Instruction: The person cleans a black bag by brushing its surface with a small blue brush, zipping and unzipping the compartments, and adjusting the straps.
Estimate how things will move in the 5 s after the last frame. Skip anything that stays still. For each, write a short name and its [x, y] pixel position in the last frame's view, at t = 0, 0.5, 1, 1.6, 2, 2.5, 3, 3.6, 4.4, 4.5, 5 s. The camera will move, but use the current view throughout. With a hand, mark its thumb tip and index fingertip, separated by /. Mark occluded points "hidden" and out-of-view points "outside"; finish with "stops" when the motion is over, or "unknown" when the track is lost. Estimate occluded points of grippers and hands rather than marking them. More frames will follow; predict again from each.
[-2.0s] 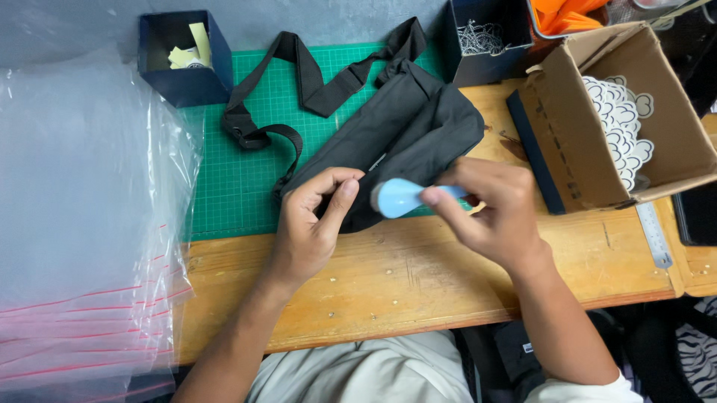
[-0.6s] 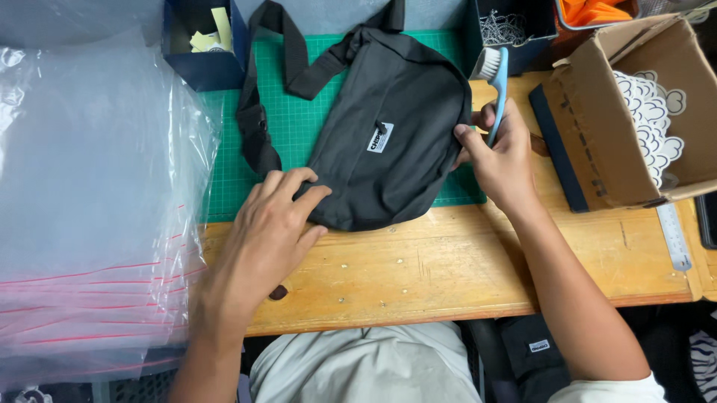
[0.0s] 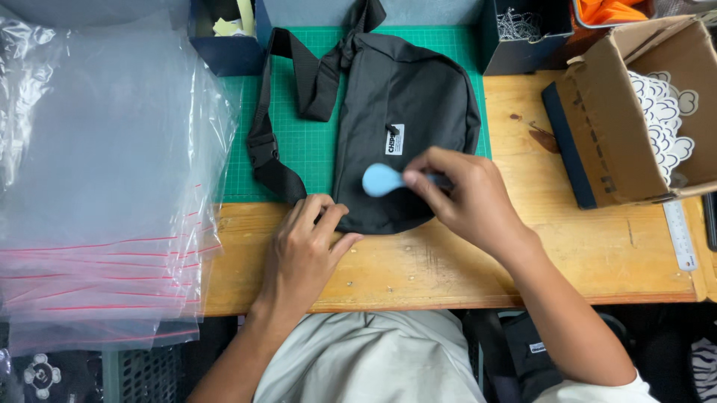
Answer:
black waist bag: [406, 132] [409, 132] [409, 133] [408, 138] [424, 133] [422, 135] [420, 127] [417, 126] [414, 124] [412, 124] [409, 134]
small blue brush: [401, 179] [388, 241] [379, 229] [474, 195] [463, 212] [443, 189] [430, 197] [461, 176] [381, 216] [418, 189] [493, 160]
left hand: [358, 235]/[344, 216] [331, 233]/[349, 210] [331, 224]/[345, 205] [367, 232]/[362, 194] [389, 204]/[376, 193] [359, 177]/[371, 189] [363, 179]/[373, 186] [354, 212]/[337, 221] [327, 186]/[356, 231] [331, 183]/[355, 235] [349, 208]/[350, 242]
right hand: [406, 179]/[406, 176] [395, 233]/[398, 237] [388, 228]/[393, 230] [489, 195]/[485, 199] [481, 221]/[479, 215] [454, 195]/[453, 190] [446, 207]/[444, 203] [471, 183]/[469, 183] [397, 221]/[394, 216] [431, 194]/[429, 191] [508, 170]/[506, 167]

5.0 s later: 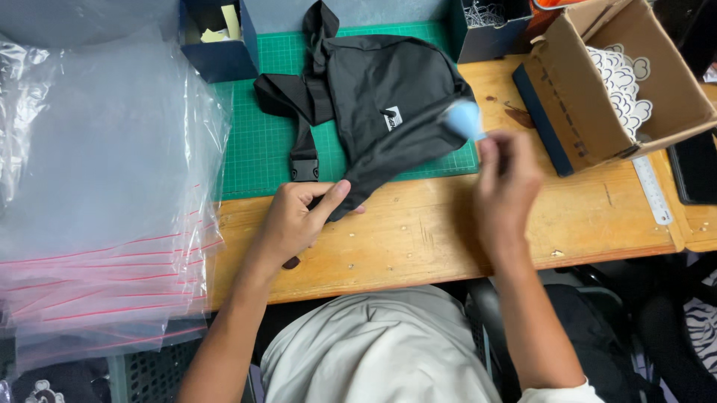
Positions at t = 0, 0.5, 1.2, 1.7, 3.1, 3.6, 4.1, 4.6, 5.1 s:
black waist bag: [395, 110] [394, 122] [416, 61] [388, 181] [377, 156] [375, 142] [376, 144] [373, 159] [375, 163]
small blue brush: [475, 132] [447, 210] outside [474, 117] [431, 202] [428, 207] [428, 219] [436, 234] [440, 179]
left hand: [347, 184]/[350, 218] [324, 221]/[326, 211] [296, 144]/[230, 89] [326, 247]/[292, 162] [385, 227]/[389, 227] [390, 232]/[391, 203] [364, 191]/[374, 191] [367, 216]/[368, 216] [355, 233]/[368, 221]
right hand: [490, 140]/[488, 137] [429, 189]/[431, 179] outside [467, 121]/[471, 134] [430, 182]/[429, 181] [430, 182]/[432, 179] [432, 183]/[428, 189] [427, 209]/[434, 207] [454, 189]/[451, 185]

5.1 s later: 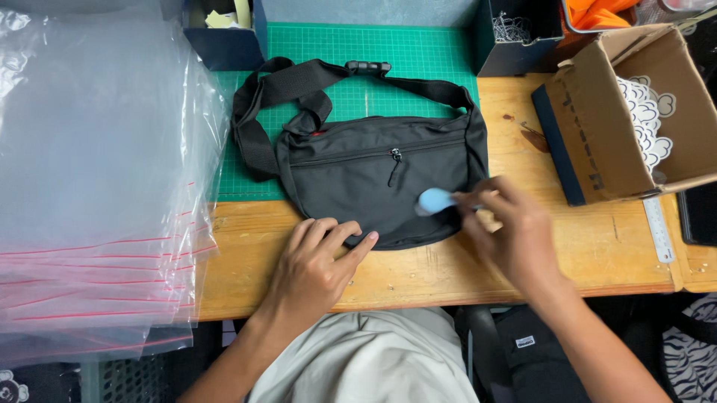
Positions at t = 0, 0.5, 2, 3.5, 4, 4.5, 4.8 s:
black waist bag: [384, 179] [379, 182] [382, 184] [395, 187] [386, 179] [372, 189] [374, 178]
small blue brush: [449, 200] [453, 141] [317, 123] [461, 180] [508, 75] [481, 84] [499, 69]
left hand: [356, 251]/[372, 240] [360, 265]/[371, 241] [362, 265]/[362, 234] [367, 262]/[367, 234] [373, 232]/[346, 233] [437, 136]/[431, 116] [432, 123]/[437, 114]
right hand: [463, 212]/[461, 208] [466, 151]/[458, 139] [324, 130]/[319, 120] [470, 184]/[461, 180] [513, 81]/[515, 74] [474, 93]/[475, 108] [472, 83]/[465, 93]

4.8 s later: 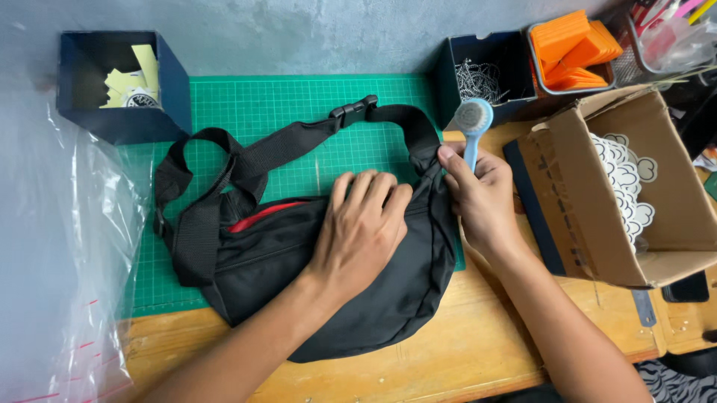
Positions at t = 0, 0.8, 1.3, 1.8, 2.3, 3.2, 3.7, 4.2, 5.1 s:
black waist bag: [334, 269] [295, 292] [289, 294] [287, 299] [287, 299] [285, 298] stops
small blue brush: [472, 137] [441, 171] [426, 176] [413, 191] [444, 174] [434, 160] [413, 169] [406, 193] [392, 176]
left hand: [399, 204]/[404, 195] [375, 223]/[374, 217] [374, 223]/[382, 209] [373, 225]/[379, 212] [373, 224]/[381, 212] [376, 233]/[369, 204] [372, 237]/[369, 204] [368, 261]/[376, 216] [375, 274]/[383, 224]
right hand: [442, 151]/[434, 160] [464, 163]/[460, 183] [436, 174]/[438, 177] [424, 186]/[427, 196] [457, 170]/[459, 180] [451, 149]/[437, 160] [421, 162]/[420, 180] [409, 187]/[412, 192] [393, 172]/[400, 174]

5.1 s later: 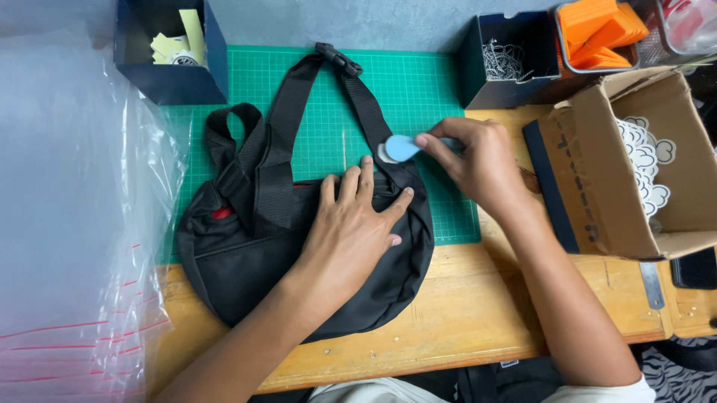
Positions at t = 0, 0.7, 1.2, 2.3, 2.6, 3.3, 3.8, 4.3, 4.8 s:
black waist bag: [308, 255] [308, 255] [358, 243] [384, 250] [383, 259] [388, 252] [383, 246] [386, 242] [405, 229]
small blue brush: [418, 146] [431, 127] [429, 154] [351, 133] [306, 227] [309, 214] [332, 169] [346, 179] [316, 191]
left hand: [396, 239]/[407, 191] [401, 243]/[407, 193] [320, 152]/[307, 163] [285, 204]/[288, 166] [295, 185]/[292, 160] [280, 192]/[286, 175] [282, 180]/[284, 167] [268, 182]/[239, 187] [263, 144]/[283, 165]
right hand: [419, 141]/[426, 144] [435, 126]/[439, 125] [424, 176]/[435, 146] [353, 152]/[355, 129] [308, 225]/[309, 221] [312, 218]/[314, 212] [338, 175]/[342, 167] [356, 185]/[360, 178] [324, 188]/[326, 193]

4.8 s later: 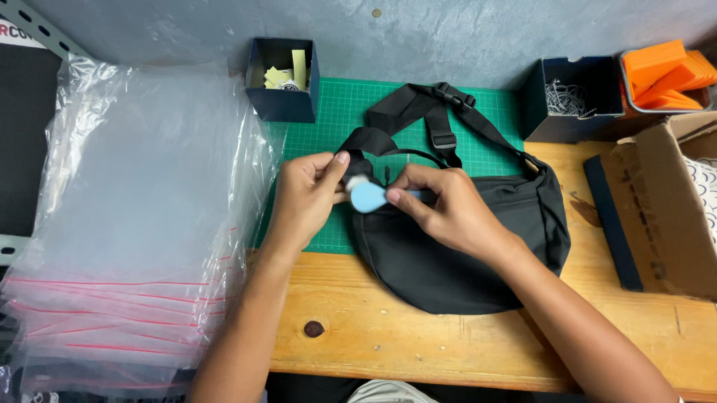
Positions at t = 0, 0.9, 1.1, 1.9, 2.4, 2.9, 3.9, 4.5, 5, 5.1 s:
black waist bag: [459, 241] [458, 240] [458, 241] [460, 242] [455, 241] [443, 247] stops
small blue brush: [385, 196] [389, 175] [411, 160] [393, 169] [394, 171] [467, 177] [472, 202] [463, 220] [535, 159] [543, 152]
left hand: [344, 156]/[356, 175] [350, 154]/[361, 167] [347, 158]/[355, 169] [346, 151]/[357, 175] [342, 151]/[350, 176] [349, 160]/[335, 182] [354, 178]/[334, 183] [358, 165]/[341, 173] [349, 160]/[330, 177] [342, 158]/[325, 175]
right hand: [393, 194]/[394, 199] [394, 175]/[391, 176] [416, 161]/[417, 159] [396, 172]/[396, 169] [401, 172]/[399, 171] [463, 191]/[474, 179] [476, 210]/[476, 199] [472, 224]/[470, 207] [531, 171]/[542, 164] [551, 170]/[547, 154]

